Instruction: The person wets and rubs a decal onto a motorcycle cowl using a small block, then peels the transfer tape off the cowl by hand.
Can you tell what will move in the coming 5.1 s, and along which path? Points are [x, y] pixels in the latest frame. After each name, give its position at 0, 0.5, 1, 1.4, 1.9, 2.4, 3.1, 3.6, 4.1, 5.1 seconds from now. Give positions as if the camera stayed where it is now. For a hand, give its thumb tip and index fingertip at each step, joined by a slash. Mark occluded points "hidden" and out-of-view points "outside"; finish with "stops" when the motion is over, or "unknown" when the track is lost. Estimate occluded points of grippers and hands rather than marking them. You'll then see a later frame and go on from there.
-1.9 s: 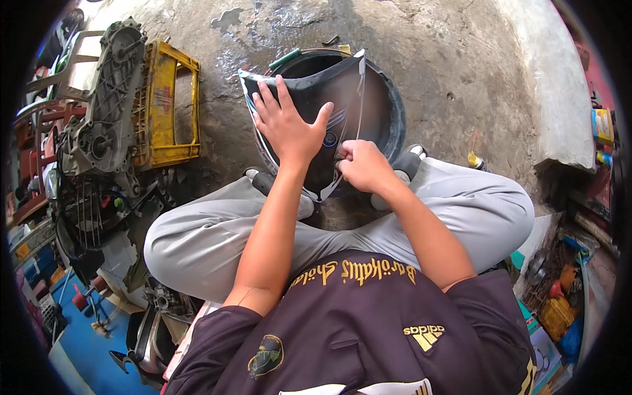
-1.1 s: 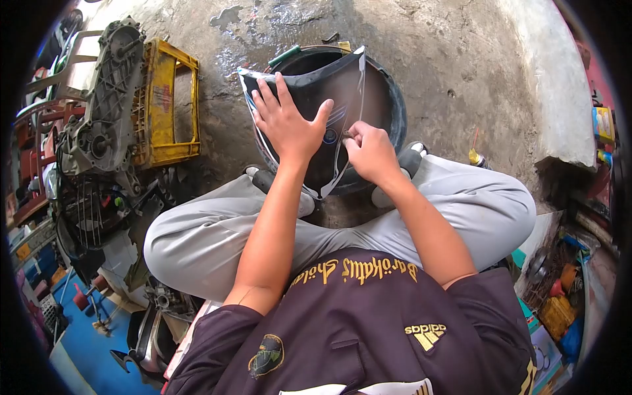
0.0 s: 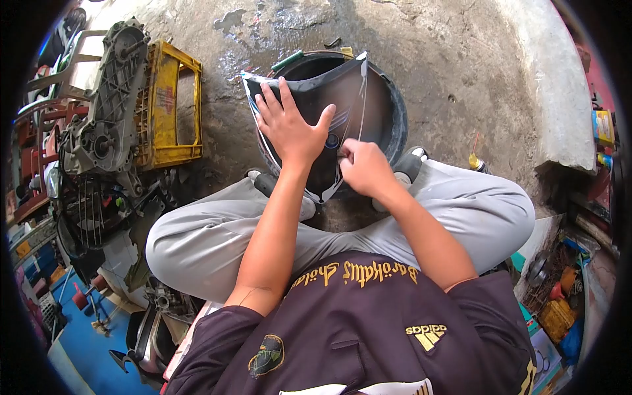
small dark rubbing block: [344, 155] [350, 142] [344, 154] [343, 156] [342, 160] [346, 149] [347, 150] [345, 156] [342, 163] [348, 147]
right hand: [346, 159]/[347, 154] [351, 144]/[355, 143] [344, 155]/[349, 152] [348, 160]/[345, 157] [347, 167]/[345, 164] [350, 154]/[351, 150] [348, 160]/[347, 156] [349, 160]/[349, 158] [347, 165]/[348, 160] [350, 153]/[353, 150]

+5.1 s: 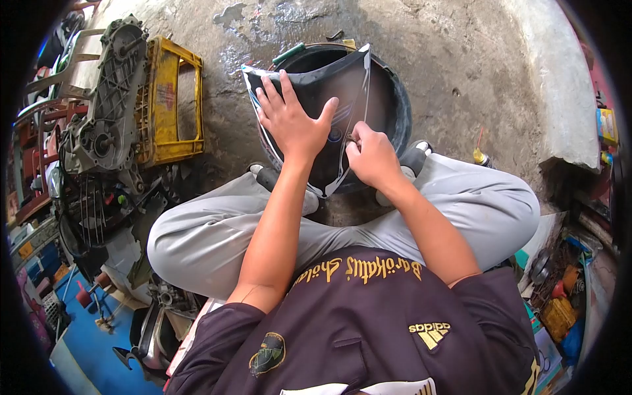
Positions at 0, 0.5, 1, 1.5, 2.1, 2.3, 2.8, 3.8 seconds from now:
small dark rubbing block: [351, 139] [343, 155] [345, 154] [350, 140] [350, 140] [346, 146] [344, 157] [346, 148]
right hand: [352, 145]/[356, 142] [344, 160]/[349, 157] [348, 159]/[350, 156] [353, 148]/[354, 144] [353, 146]/[355, 141] [351, 152]/[353, 146] [348, 162]/[348, 159] [351, 151]/[351, 148]

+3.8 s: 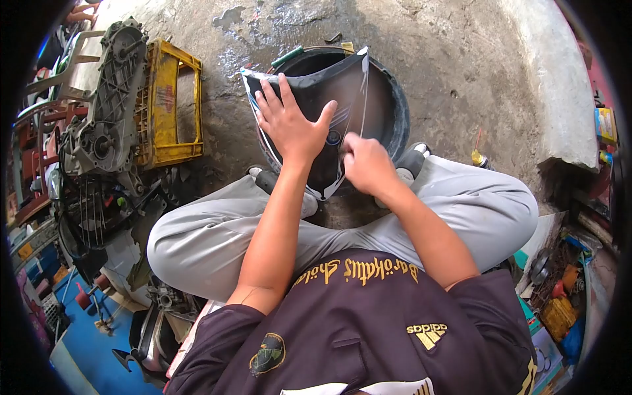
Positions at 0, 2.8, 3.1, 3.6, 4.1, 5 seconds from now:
right hand: [349, 154]/[350, 150] [346, 151]/[352, 147] [347, 152]/[350, 149] [343, 166]/[346, 162] [347, 158]/[348, 156] [350, 151]/[350, 146]

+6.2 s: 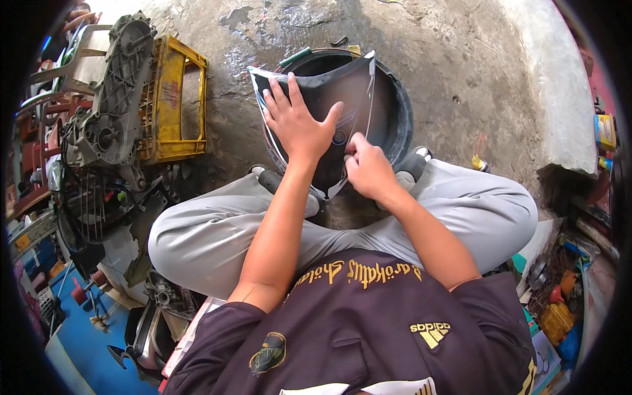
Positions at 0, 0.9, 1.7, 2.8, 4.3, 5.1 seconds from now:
small dark rubbing block: [350, 153] [350, 145] [352, 140] [348, 151] [352, 135] [357, 121]
right hand: [349, 152]/[353, 147] [352, 150]/[355, 144] [349, 146]/[351, 140] [350, 150]/[353, 145] [353, 137]/[354, 131] [357, 122]/[358, 118]

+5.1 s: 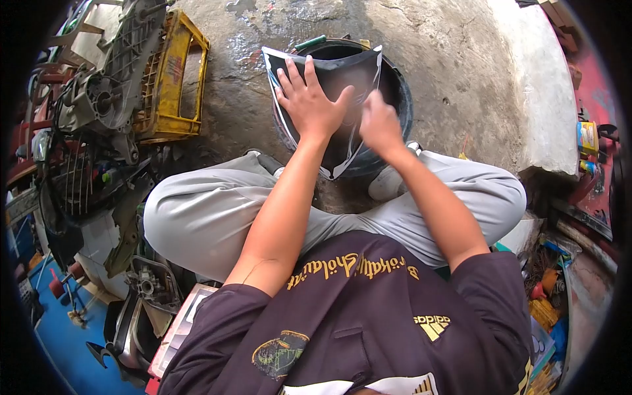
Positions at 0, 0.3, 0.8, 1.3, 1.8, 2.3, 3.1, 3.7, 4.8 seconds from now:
small dark rubbing block: [365, 106] [378, 125] [363, 135] [357, 141] [365, 121] [357, 137] [362, 126] [362, 126] [356, 136]
right hand: [366, 107]/[367, 103] [378, 128]/[382, 123] [366, 137]/[368, 132] [360, 143]/[361, 137] [365, 128]/[368, 123] [361, 137]/[362, 133] [362, 132]/[363, 127] [362, 134]/[361, 130] [361, 138]/[359, 134]

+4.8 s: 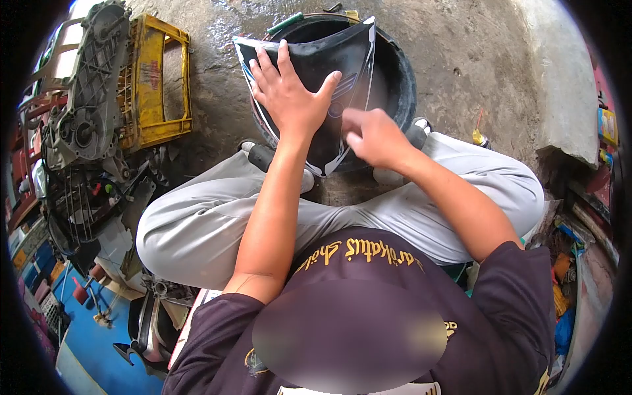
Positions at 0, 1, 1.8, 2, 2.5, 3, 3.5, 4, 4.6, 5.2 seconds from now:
small dark rubbing block: [347, 129] [344, 136] [360, 101] [368, 80] [364, 82] [360, 92] [361, 96] [351, 116] [351, 116] [356, 106]
right hand: [352, 131]/[350, 126] [353, 134]/[349, 130] [361, 102]/[362, 99] [365, 85]/[370, 80] [363, 84]/[363, 80] [360, 94]/[361, 91] [362, 101]/[362, 98] [353, 119]/[352, 114] [357, 117]/[354, 114] [359, 107]/[357, 104]

